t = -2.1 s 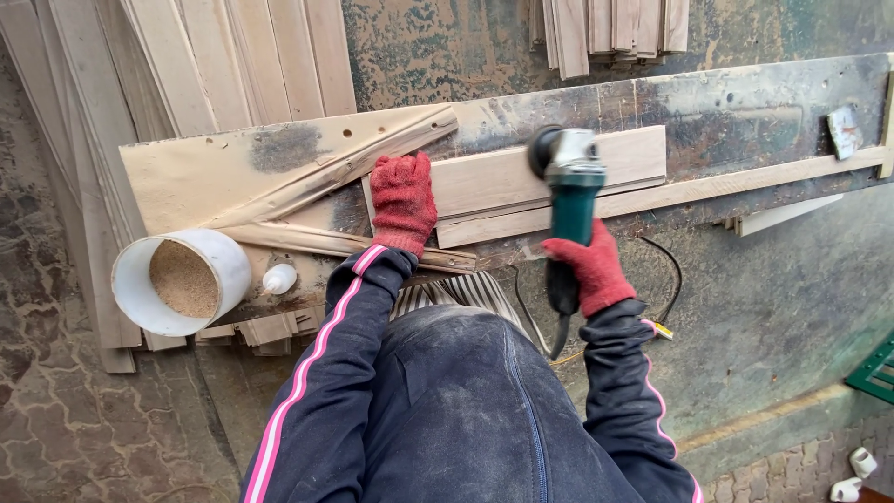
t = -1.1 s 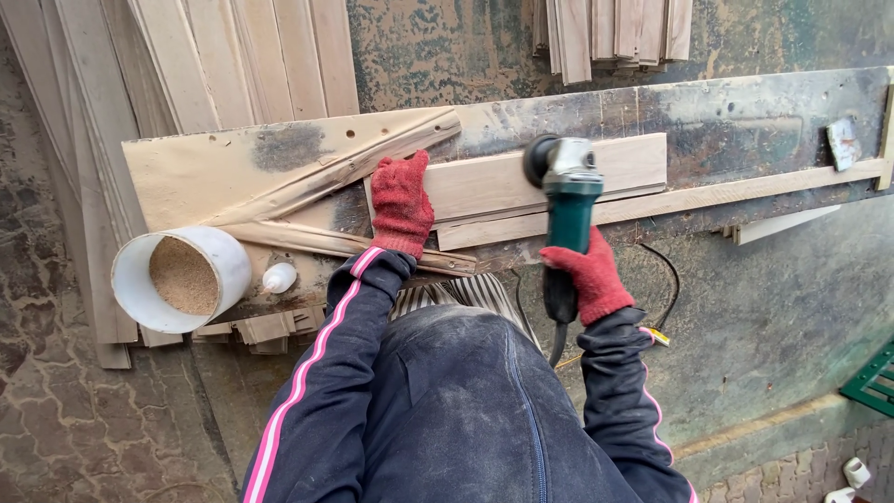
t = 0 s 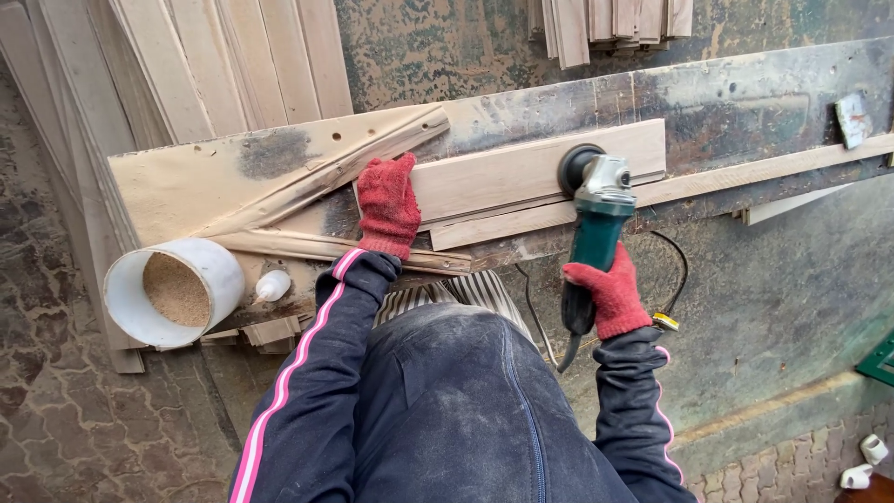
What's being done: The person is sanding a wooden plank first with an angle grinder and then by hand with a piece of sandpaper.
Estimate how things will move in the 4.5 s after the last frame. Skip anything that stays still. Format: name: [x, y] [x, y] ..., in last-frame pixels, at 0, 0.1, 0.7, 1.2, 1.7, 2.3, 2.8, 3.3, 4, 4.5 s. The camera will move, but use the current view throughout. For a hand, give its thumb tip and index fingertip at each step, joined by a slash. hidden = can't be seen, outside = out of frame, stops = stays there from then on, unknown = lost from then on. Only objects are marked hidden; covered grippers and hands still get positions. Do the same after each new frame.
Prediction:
teal angle grinder: [595, 232] [567, 237] [562, 247] [553, 222] [548, 207] [492, 230] [603, 215] [507, 243] [594, 242] [571, 227]
pale wooden plank: [513, 176] [516, 174] [515, 176] [516, 173] [504, 176] [507, 179] [500, 184] [511, 180] [496, 195] [496, 195]
left hand: [410, 174]/[416, 155] [410, 174]/[416, 157] [412, 173]/[419, 157] [410, 173]/[418, 157] [410, 174]/[415, 158] [411, 175]/[415, 159] [411, 173]/[417, 159] [411, 171]/[415, 160] [438, 182]/[430, 163] [598, 227]/[582, 208]
right hand: [551, 267]/[584, 249] [524, 282]/[557, 258] [527, 294]/[553, 260] [518, 272]/[545, 237] [511, 256]/[536, 228] [468, 281]/[492, 240] [559, 254]/[588, 231] [485, 293]/[508, 242] [555, 289]/[580, 266] [536, 274]/[562, 248]

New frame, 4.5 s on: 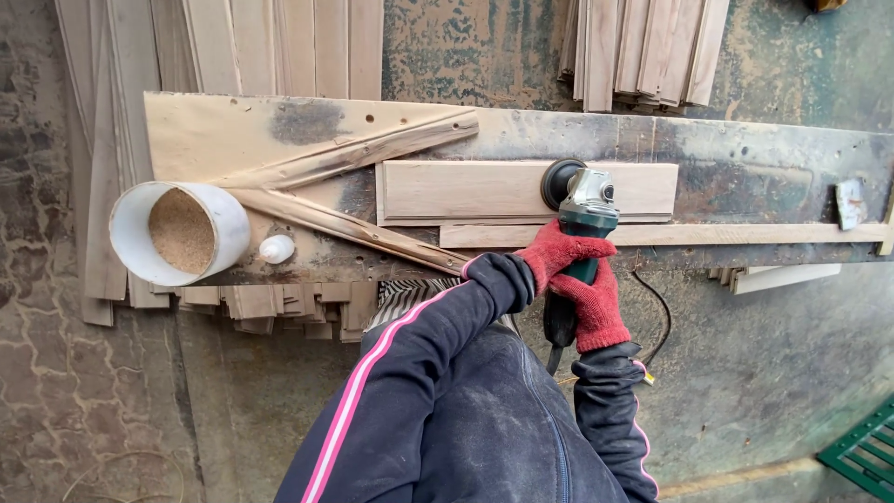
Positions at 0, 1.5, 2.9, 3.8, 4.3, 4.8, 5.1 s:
teal angle grinder: [580, 238] [472, 226] [469, 231] [651, 264] [747, 313] [773, 293] [777, 289]
pale wooden plank: [527, 193] [527, 193] [527, 193] [527, 193] [531, 101] [686, 34] [607, 22]
left hand: [606, 241]/[592, 223] [499, 234]/[488, 214] [504, 233]/[491, 217] [619, 258]/[615, 224] [524, 133]/[518, 74] [593, 78]/[596, 55] [601, 93]/[563, 80]
right hand: [540, 276]/[568, 257] [439, 280]/[465, 244] [447, 290]/[463, 248] [609, 294]/[621, 269] [708, 331]/[716, 303] [741, 316]/[741, 283] [747, 317]/[742, 284]

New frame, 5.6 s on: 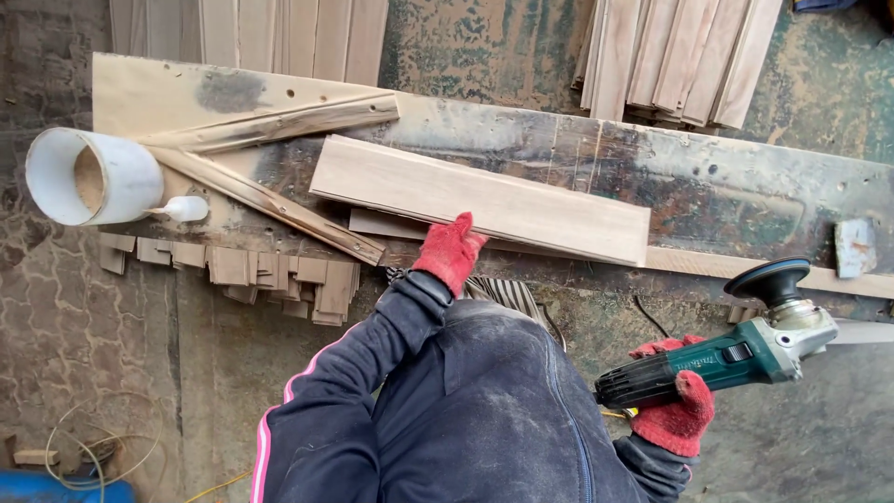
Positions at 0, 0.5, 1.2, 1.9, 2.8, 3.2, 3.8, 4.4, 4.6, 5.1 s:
teal angle grinder: [726, 355] [695, 346] [573, 327] [450, 249] [437, 237] [394, 235] [415, 237] [418, 260] [429, 259] [413, 259]
pale wooden plank: [479, 200] [466, 201] [457, 193] [458, 188] [454, 192] [456, 191] [460, 188] [470, 192] stops
left hand: [466, 218]/[468, 225] [414, 210]/[391, 165] [370, 187]/[369, 154] [353, 176]/[357, 153] stops
right hand: [682, 382]/[690, 341] [656, 374]/[663, 332] [543, 350]/[548, 318] [407, 269]/[445, 260] [387, 254]/[432, 246] [352, 266]/[400, 242] [369, 266]/[420, 247] [376, 286]/[421, 266] [378, 282]/[424, 264] [372, 288]/[422, 259]

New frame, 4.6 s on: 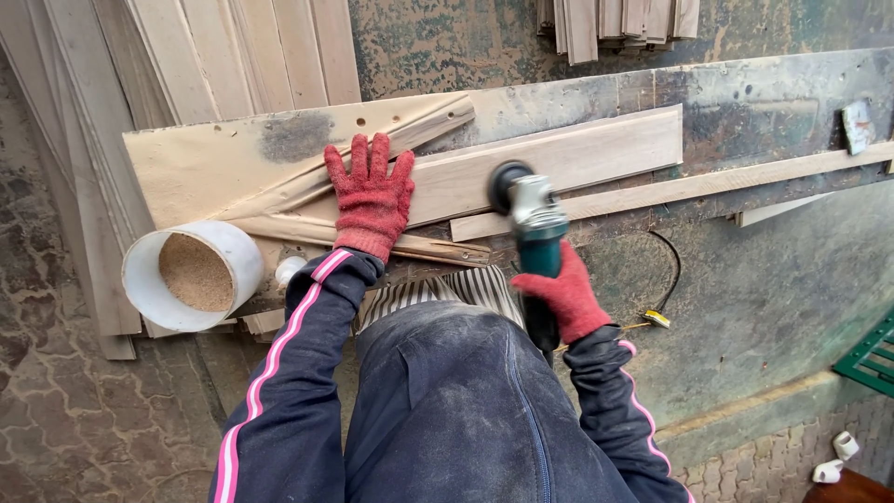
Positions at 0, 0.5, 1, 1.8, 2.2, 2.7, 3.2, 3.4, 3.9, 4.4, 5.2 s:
teal angle grinder: [538, 246] [512, 250] [524, 217] [519, 227] [513, 234] [633, 260] [666, 325] [676, 340] [788, 311] [893, 275] [737, 163]
pale wooden plank: [517, 166] [521, 162] [521, 167] [518, 164] [517, 169] [521, 166] [528, 147] stops
small piece of sandpaper: [858, 127] [858, 127] [858, 127] [858, 127] [858, 127] [858, 127] [858, 127] [858, 127] [858, 127] [858, 127] [751, 171]
left hand: [411, 184]/[407, 158] [409, 185]/[406, 157] [411, 186]/[409, 161] [407, 186]/[403, 159] [409, 186]/[404, 161] [410, 183]/[404, 155] [616, 338]/[627, 288] [659, 341]/[664, 323] [740, 327]/[731, 313] [828, 288]/[826, 283] [675, 178]/[690, 172]
right hand: [498, 282]/[526, 251] [487, 289]/[513, 247] [489, 255]/[515, 224] [493, 265]/[517, 225] [493, 273]/[515, 232] [606, 277]/[629, 263] [639, 346]/[648, 321] [660, 370]/[667, 330] [755, 331]/[748, 309] [824, 328]/[791, 297] [717, 199]/[727, 180]

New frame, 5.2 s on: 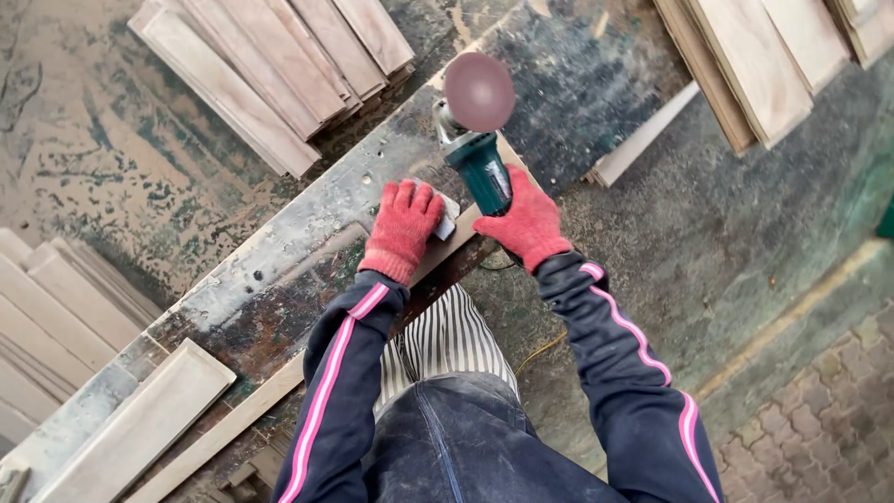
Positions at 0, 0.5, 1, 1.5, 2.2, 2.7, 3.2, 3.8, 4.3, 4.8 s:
teal angle grinder: [478, 161] [453, 158] [461, 94] stops
pale wooden plank: [137, 433] [137, 433] [137, 433] [219, 353] [290, 286] [305, 261] [304, 271] stops
small piece of sandpaper: [439, 215] [391, 284] [305, 403] [192, 397] [309, 245] [332, 208] [299, 222] [244, 299] [354, 226] [374, 172]
left hand: [429, 212]/[438, 198] [412, 268]/[415, 264] [363, 357]/[336, 339] [127, 452]/[84, 466] [209, 330]/[173, 304] [202, 321]/[171, 296] stops
right hand: [477, 225]/[503, 170] [447, 209]/[473, 153] [363, 365]/[339, 344] [246, 359]/[248, 352] [334, 256]/[336, 220] [354, 241]/[361, 198] [330, 251]/[337, 202] [327, 314]/[315, 273] [390, 248]/[389, 216] [405, 216]/[404, 190]

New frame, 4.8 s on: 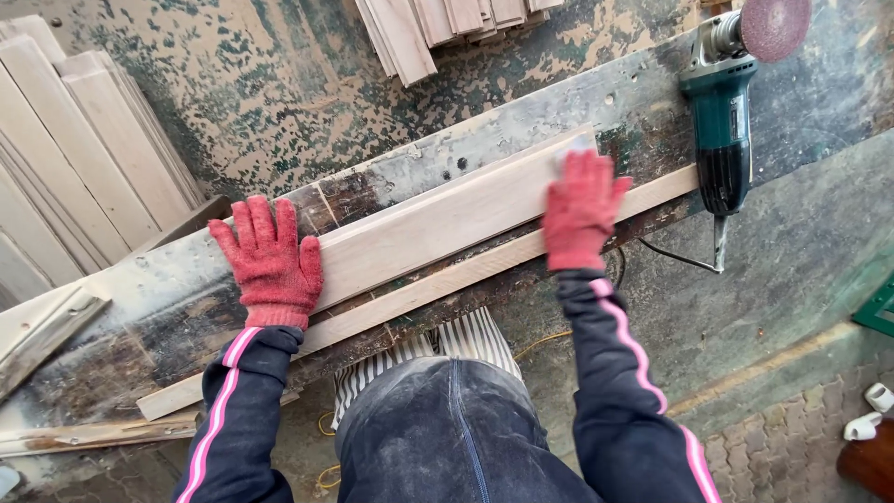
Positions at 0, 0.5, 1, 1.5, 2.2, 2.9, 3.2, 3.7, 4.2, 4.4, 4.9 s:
small piece of sandpaper: [576, 152] [572, 143] [562, 131] [526, 152] [549, 139] [452, 207] [474, 189] [488, 195] [492, 176] [549, 165] [507, 212]
right hand: [541, 203]/[543, 178] [532, 177]/[557, 139] [500, 170]/[526, 137] [482, 186]/[509, 148] [506, 181]/[526, 144] [447, 235]/[459, 189] [451, 224]/[474, 180] [464, 234]/[495, 188] [476, 211]/[496, 168] [509, 200]/[541, 164] [490, 239]/[525, 200]

